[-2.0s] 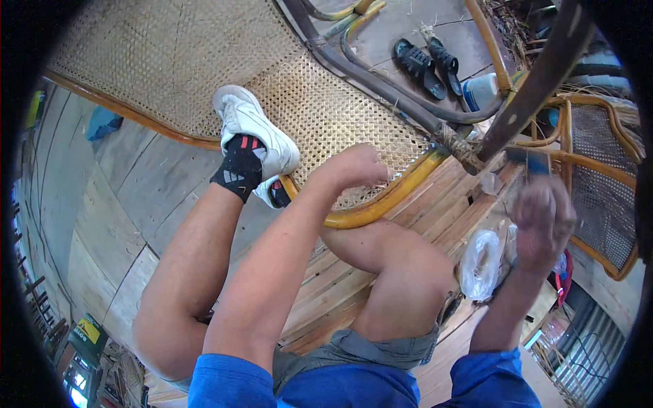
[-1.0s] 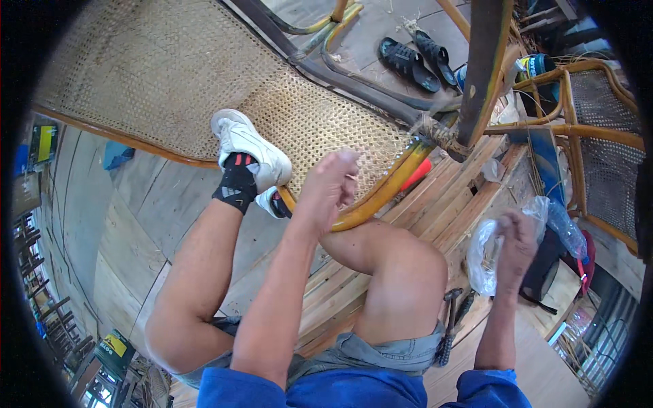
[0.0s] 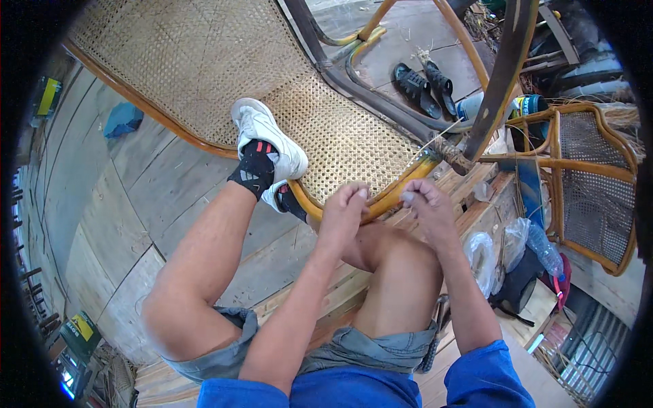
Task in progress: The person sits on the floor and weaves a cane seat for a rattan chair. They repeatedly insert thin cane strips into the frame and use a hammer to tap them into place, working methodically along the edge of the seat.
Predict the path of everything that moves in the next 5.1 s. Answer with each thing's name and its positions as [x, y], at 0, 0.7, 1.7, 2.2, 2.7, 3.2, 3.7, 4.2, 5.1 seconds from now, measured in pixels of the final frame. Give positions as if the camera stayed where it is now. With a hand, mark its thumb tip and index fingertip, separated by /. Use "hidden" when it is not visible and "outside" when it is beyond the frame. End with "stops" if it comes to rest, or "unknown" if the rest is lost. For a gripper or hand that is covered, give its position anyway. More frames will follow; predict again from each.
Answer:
claw hammer with dark handle: [437, 333] [437, 333] [437, 333] [437, 333] [437, 333] [437, 333] [437, 333] [437, 333] [479, 285]
thin cane strip: [431, 143] [426, 143] [417, 138] [422, 148] [431, 145] [430, 146] [422, 142] stops
left hand: [365, 192]/[369, 189] [399, 174]/[398, 174] [397, 171]/[396, 170] [402, 172]/[400, 171] [409, 169]/[412, 166] [409, 172]/[412, 169] [404, 171]/[404, 168] [403, 171]/[398, 170] [397, 178]/[396, 174]
right hand: [404, 197]/[403, 195] [402, 187]/[395, 180] [394, 190]/[387, 183] [392, 189]/[387, 182] [399, 194]/[391, 184] [397, 194]/[389, 187] [394, 191]/[387, 187] [441, 214]/[444, 203] [469, 296]/[476, 278]

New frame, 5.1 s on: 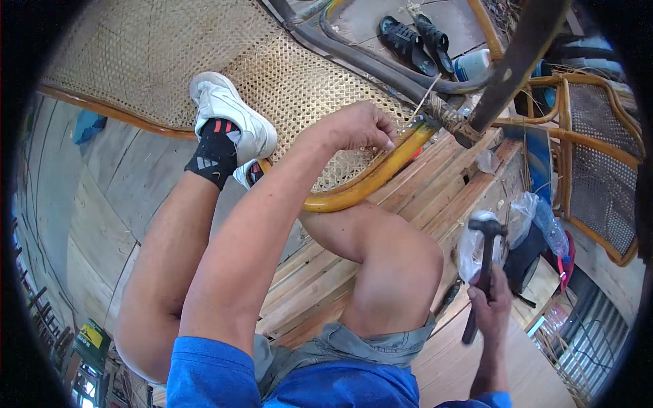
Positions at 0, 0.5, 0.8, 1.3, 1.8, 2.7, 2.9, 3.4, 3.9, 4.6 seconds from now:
claw hammer with dark handle: [484, 277] [408, 187] [410, 185] [413, 182] [406, 187] [421, 316] [421, 316] [421, 316] [421, 316] hidden
left hand: [389, 148]/[388, 143] [392, 149]/[389, 144] [393, 150]/[391, 145] [392, 150]/[390, 144] [393, 146]/[393, 144] [337, 207]/[342, 183] [322, 214]/[330, 187] [316, 217]/[321, 189] [326, 217]/[327, 189] [339, 226]/[339, 198]
right hand: [472, 286]/[480, 266] [433, 224]/[445, 213] [432, 219]/[445, 214] [432, 218]/[444, 214] [433, 217]/[447, 217] [454, 297]/[454, 294] [477, 263]/[478, 257] [470, 242]/[470, 237] [478, 253]/[479, 246] [402, 164]/[401, 157]

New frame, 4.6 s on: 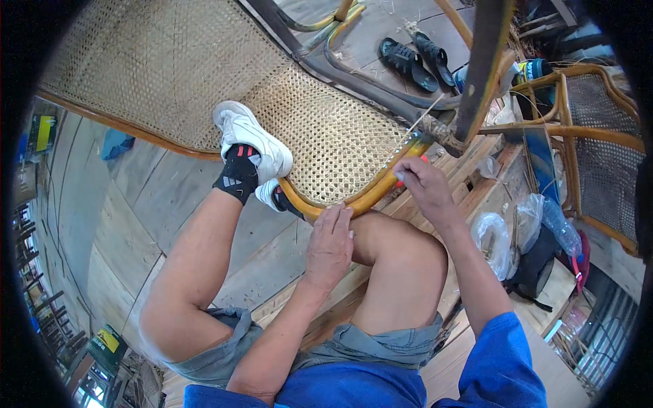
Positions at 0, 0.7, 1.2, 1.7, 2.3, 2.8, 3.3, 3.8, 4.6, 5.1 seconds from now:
thin cane strip: [419, 120] [419, 120] [419, 120] [419, 120] [419, 120] [419, 120] [407, 126] [402, 128] [407, 124] [408, 131]
left hand: [349, 235]/[347, 210] [351, 235]/[349, 210] [354, 234]/[350, 208] [355, 233]/[350, 209] [355, 232]/[353, 208] [357, 229]/[353, 208] stops
right hand: [400, 175]/[400, 170] [391, 169]/[385, 166] [389, 165]/[384, 163] [391, 171]/[381, 165] [390, 164]/[387, 161] [386, 169]/[386, 163] [393, 169]/[387, 163] [395, 163]/[385, 156] [396, 167]/[389, 164] [398, 168]/[393, 165]

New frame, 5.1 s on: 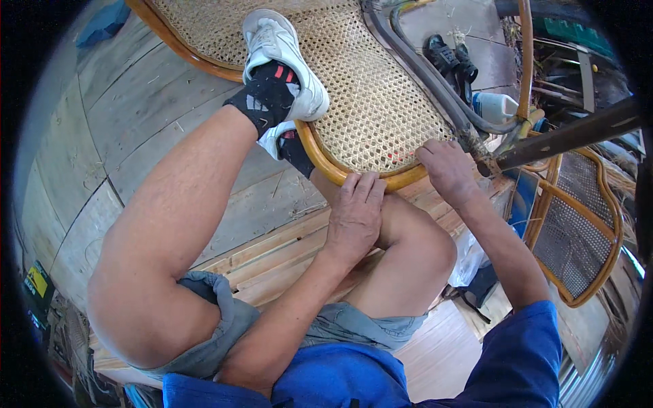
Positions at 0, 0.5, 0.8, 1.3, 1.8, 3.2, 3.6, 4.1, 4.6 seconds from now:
claw hammer with dark handle: hidden hidden hidden hidden [472, 296] [454, 205] [451, 205] [478, 223] [422, 303]
thin cane strip: [467, 139] [470, 148] [472, 155] [472, 155] [459, 151] [457, 138] stops
left hand: [377, 205]/[380, 185] [370, 207]/[376, 182] [359, 204]/[370, 177] [400, 142]/[395, 131] [423, 159]/[423, 154] [429, 157]/[426, 152] [432, 156]/[427, 154] [417, 162]/[417, 154] [407, 161]/[404, 155]
right hand: [429, 162]/[424, 157] [418, 157]/[413, 153] [458, 253]/[462, 245] [387, 312]/[392, 302] [457, 307]/[456, 291] [457, 240]/[462, 228] [451, 238]/[454, 224] [466, 244]/[464, 235] [411, 315]/[414, 309]

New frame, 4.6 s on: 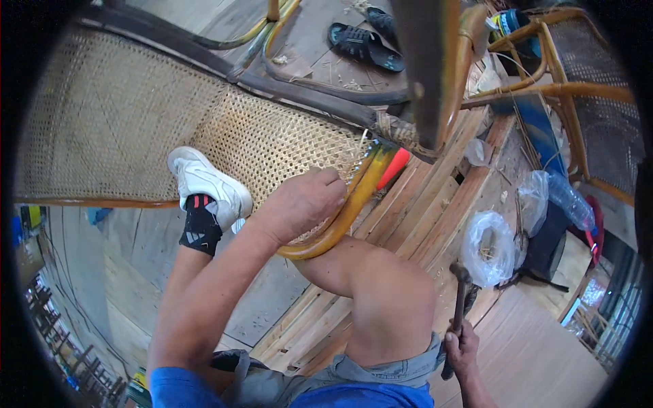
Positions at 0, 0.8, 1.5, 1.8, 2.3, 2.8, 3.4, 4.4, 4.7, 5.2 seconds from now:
claw hammer with dark handle: [458, 316] [432, 334] stops
white plastic bag of pegs: [488, 249] [488, 249] [486, 243] [501, 245] [497, 241] [496, 242] stops
left hand: [338, 201]/[333, 196] [275, 303]/[276, 301] [383, 303]/[398, 284] [493, 266]/[497, 257] [494, 251]/[494, 240] [498, 234]/[493, 232] [300, 203]/[296, 194] [330, 201]/[328, 200] [334, 202]/[333, 201] [326, 192]/[322, 189]
right hand: [447, 334]/[453, 324] [485, 305]/[491, 296] [483, 251]/[488, 241] [501, 249]/[500, 245] [501, 251]/[500, 246] [499, 253]/[502, 244] [506, 270]/[510, 260] [420, 298]/[424, 290] stops

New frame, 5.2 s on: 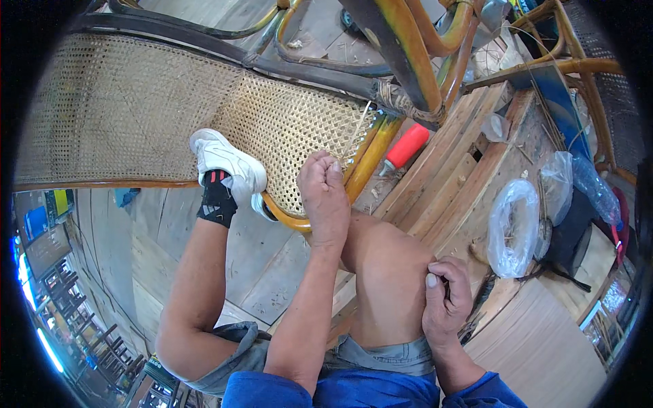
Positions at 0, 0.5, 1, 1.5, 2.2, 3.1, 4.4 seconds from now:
right hand: [429, 276]/[432, 269] [430, 274]/[432, 268] [433, 275]/[435, 269] [433, 269]/[434, 262] [374, 164]/[365, 156] [365, 162]/[363, 158] [367, 181]/[371, 177]

